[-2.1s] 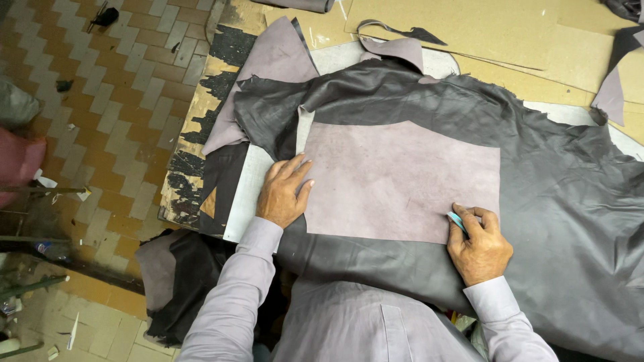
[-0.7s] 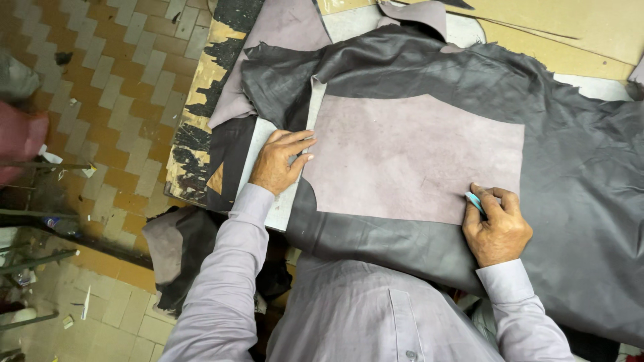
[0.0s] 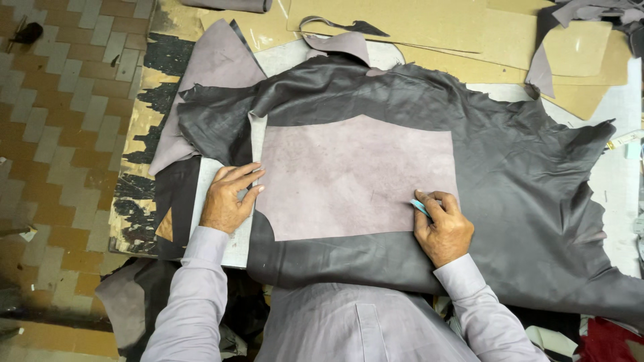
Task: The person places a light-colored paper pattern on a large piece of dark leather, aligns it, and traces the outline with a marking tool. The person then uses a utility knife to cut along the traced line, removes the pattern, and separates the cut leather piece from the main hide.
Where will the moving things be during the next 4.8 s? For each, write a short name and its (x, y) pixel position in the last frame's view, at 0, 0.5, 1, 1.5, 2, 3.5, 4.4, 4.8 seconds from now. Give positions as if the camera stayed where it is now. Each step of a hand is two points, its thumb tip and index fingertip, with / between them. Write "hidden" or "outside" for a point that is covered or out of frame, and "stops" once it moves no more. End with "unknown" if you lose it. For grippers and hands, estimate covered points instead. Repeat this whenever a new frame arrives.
teal utility knife: (420, 207) (417, 208) (431, 205) (378, 170) (298, 127) (295, 128) (321, 125) (321, 125)
left hand: (262, 188)/(263, 172) (320, 197)/(307, 167) (314, 176)/(300, 155) (316, 159)/(297, 140) (312, 164)/(286, 134) (316, 163)/(278, 134) (324, 161)/(300, 138) (342, 163)/(324, 137)
right hand: (417, 203)/(417, 192) (419, 207)/(417, 193) (419, 208)/(429, 190) (381, 182)/(373, 163) (307, 134)/(289, 119) (313, 133)/(304, 127) (331, 123)/(323, 122) (333, 124)/(325, 123)

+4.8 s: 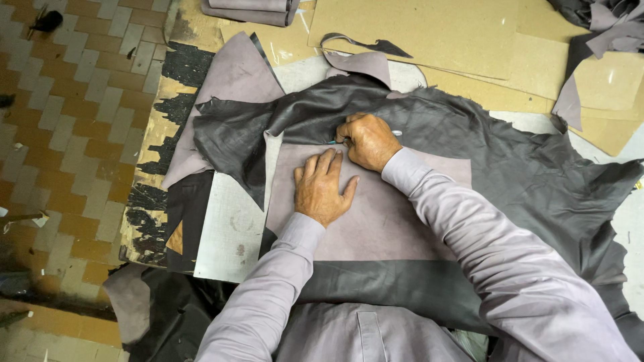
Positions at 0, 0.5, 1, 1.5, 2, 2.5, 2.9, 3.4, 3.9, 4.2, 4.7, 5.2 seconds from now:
teal utility knife: (337, 142) (347, 142) (364, 140) (374, 139) (386, 134) (392, 131) (402, 129) (427, 163) (395, 144) (390, 140) (411, 151) (434, 159)
left hand: (356, 181)/(340, 154) (357, 181)/(340, 154) (356, 182)/(339, 156) (357, 183)/(339, 157) (356, 183)/(339, 157) (356, 183)/(339, 157) (355, 181)/(339, 155) (392, 173)/(380, 150) (394, 181)/(377, 147) stops
right hand: (349, 141)/(342, 140) (362, 144)/(352, 140) (374, 141)/(364, 138) (385, 140)/(373, 136) (396, 133)/(386, 133) (403, 129)/(396, 129) (412, 130)/(404, 126) (424, 166)/(423, 153) (399, 146)/(393, 138) (398, 143)/(391, 136) (419, 155)/(412, 149) (441, 160)/(432, 154)

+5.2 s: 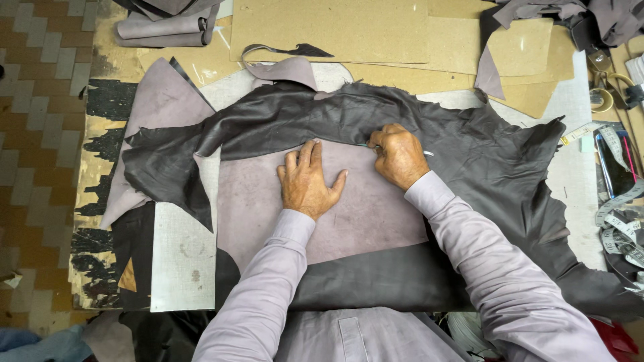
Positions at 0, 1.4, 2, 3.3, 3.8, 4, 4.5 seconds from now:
teal utility knife: (375, 148) (423, 142) (424, 152) (412, 166) (418, 183) (417, 190) (423, 212)
left hand: (345, 174)/(317, 144) (343, 173)/(317, 144) (408, 199)/(399, 156) (407, 217)/(400, 149) stops
right hand: (382, 148)/(372, 143) (432, 141)/(424, 140) (423, 161)/(427, 149) (410, 168)/(410, 151) (414, 187)/(415, 168) (416, 196)/(415, 179) (422, 215)/(421, 196)

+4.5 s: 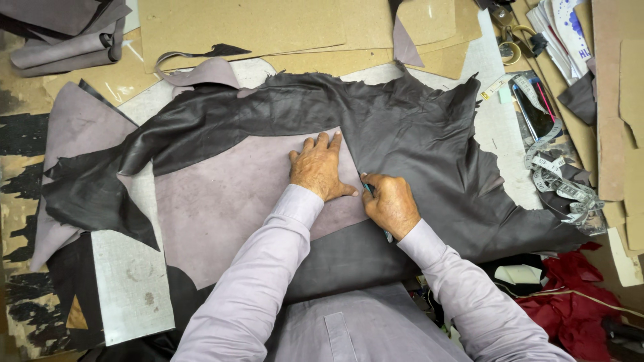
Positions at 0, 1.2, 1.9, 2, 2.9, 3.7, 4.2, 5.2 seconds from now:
teal utility knife: (368, 188) (385, 232) (391, 225) (397, 217) (187, 266) (187, 261) (211, 280) (217, 298)
left hand: (356, 198)/(337, 130) (358, 210)/(337, 133) (355, 199)/(336, 134) (347, 188)/(332, 145) (173, 248)/(173, 234) (181, 249)/(179, 233) (184, 249)/(181, 232) (174, 251)/(169, 232)
right hand: (367, 192)/(364, 173) (382, 234)/(379, 215) (391, 232)/(389, 216) (398, 225)/(397, 210) (199, 275)/(180, 262) (202, 272)/(184, 260) (211, 287)/(203, 271) (218, 299)/(213, 282)

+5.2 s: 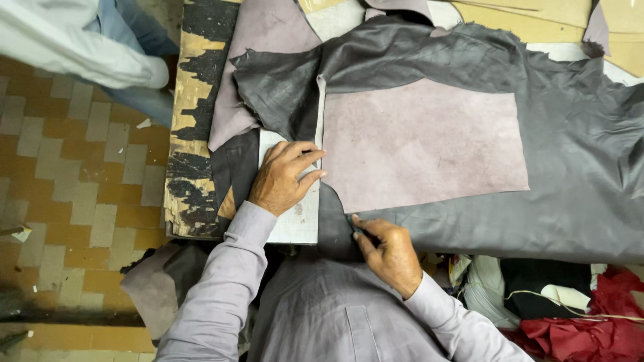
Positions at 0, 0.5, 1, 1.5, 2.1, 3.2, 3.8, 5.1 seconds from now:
teal utility knife: (356, 230) (391, 241) (389, 234) (335, 186) (330, 188) (507, 184) (476, 181) (515, 198)
left hand: (323, 175)/(323, 156) (328, 224)/(300, 175) (326, 217)/(291, 174) (324, 214)/(310, 181) (321, 216)/(317, 194) (328, 182)/(324, 164) (323, 183)/(323, 166) (316, 187)/(314, 170)
right hand: (357, 232)/(355, 215) (388, 236)/(381, 218) (385, 228)/(375, 213) (341, 196)/(331, 181) (341, 195)/(330, 184) (499, 179)/(507, 168) (459, 188)/(452, 177) (510, 189)/(514, 176)

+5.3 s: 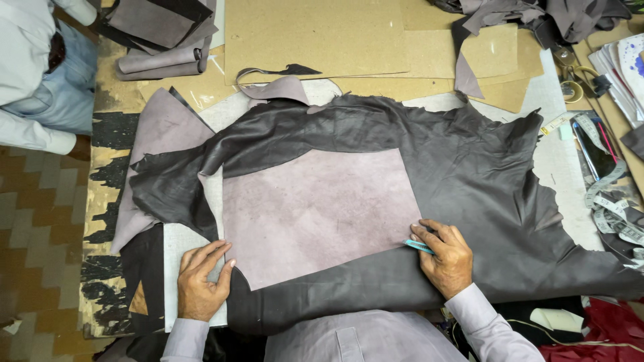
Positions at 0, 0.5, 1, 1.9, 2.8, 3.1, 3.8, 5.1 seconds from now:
teal utility knife: (419, 246) (419, 244) (439, 245) (300, 277) (280, 302) outside (311, 287) (262, 288)
left hand: (233, 261)/(230, 245) (234, 260)/(230, 244) (233, 259)/(230, 242) (235, 257)/(230, 242) (237, 256)/(234, 241) (234, 258)/(233, 241) (232, 269)/(233, 259) (255, 281)/(252, 270)
right hand: (418, 240)/(414, 225) (419, 239)/(414, 224) (428, 226)/(447, 202) (294, 266)/(274, 237) (275, 297)/(253, 268) (238, 354)/(201, 330) (314, 297)/(301, 275) (281, 287)/(265, 286)

